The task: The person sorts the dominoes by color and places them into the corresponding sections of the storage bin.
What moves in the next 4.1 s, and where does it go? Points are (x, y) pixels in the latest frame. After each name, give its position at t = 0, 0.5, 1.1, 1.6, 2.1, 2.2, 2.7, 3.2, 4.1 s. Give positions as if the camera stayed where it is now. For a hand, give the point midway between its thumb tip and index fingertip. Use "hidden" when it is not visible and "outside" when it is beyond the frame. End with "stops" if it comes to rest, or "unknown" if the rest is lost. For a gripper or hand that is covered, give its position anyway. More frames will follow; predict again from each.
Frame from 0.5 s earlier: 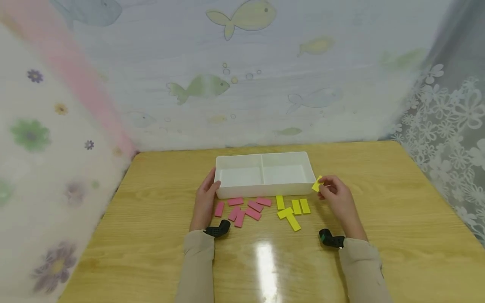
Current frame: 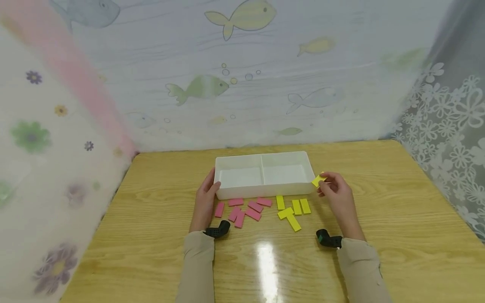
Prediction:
yellow domino: (318, 180) (313, 177) (310, 174) (306, 172) (302, 170) (297, 173) stops
right hand: (318, 177) (313, 176) (309, 175) (306, 176) (303, 176) (303, 176) (302, 178) (306, 177) (309, 183)

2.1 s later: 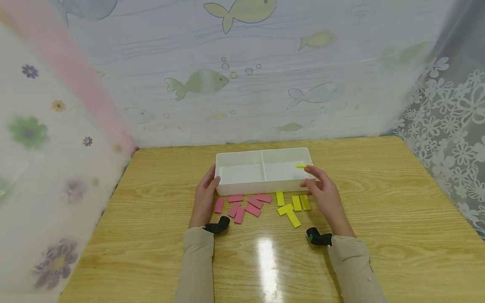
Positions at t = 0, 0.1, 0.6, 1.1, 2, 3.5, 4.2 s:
right hand: (304, 172) (303, 173) (302, 175) (306, 174) (309, 180) (300, 202) (301, 200)

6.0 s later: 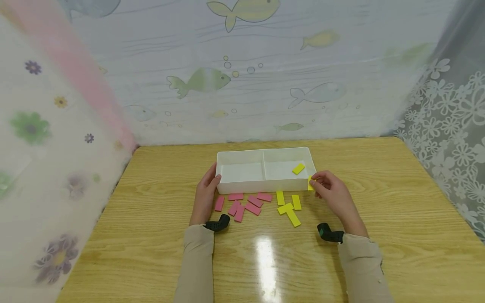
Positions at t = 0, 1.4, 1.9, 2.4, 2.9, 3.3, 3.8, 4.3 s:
yellow domino: (311, 183) (309, 173) (307, 171) (294, 176) stops
right hand: (308, 180) (307, 172) (304, 173) (301, 176) (302, 175) (304, 174) (295, 186) (291, 198)

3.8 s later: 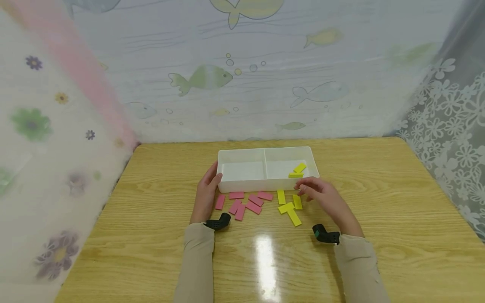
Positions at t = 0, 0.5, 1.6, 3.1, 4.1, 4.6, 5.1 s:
right hand: (296, 185) (292, 197) (294, 202) (295, 200) (295, 196) stops

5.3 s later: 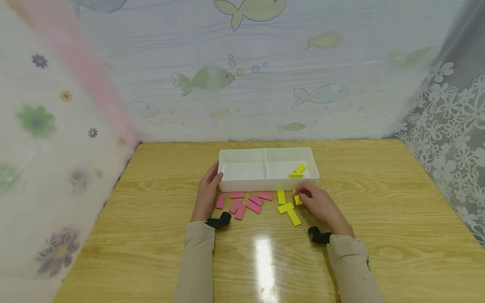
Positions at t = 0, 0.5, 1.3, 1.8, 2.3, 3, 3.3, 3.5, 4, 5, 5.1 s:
yellow domino: (298, 199) (296, 195) (298, 192) (301, 184) (301, 177) (298, 175) (297, 174) (297, 174) (295, 173) (291, 175) (291, 175)
right hand: (296, 194) (294, 193) (295, 189) (298, 182) (300, 175) (296, 175) (297, 175) (295, 175) (293, 175) (289, 178) (289, 179)

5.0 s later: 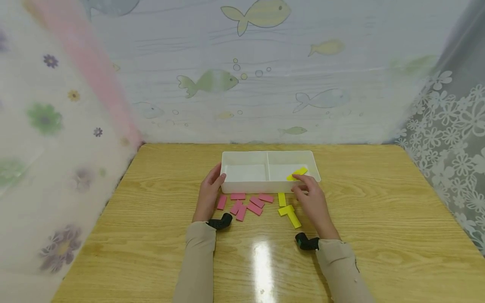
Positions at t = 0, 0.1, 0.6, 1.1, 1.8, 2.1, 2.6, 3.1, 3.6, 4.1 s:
right hand: (290, 180) (290, 181) (290, 180) (292, 181) (299, 181) (296, 190) (289, 207) (286, 213) stops

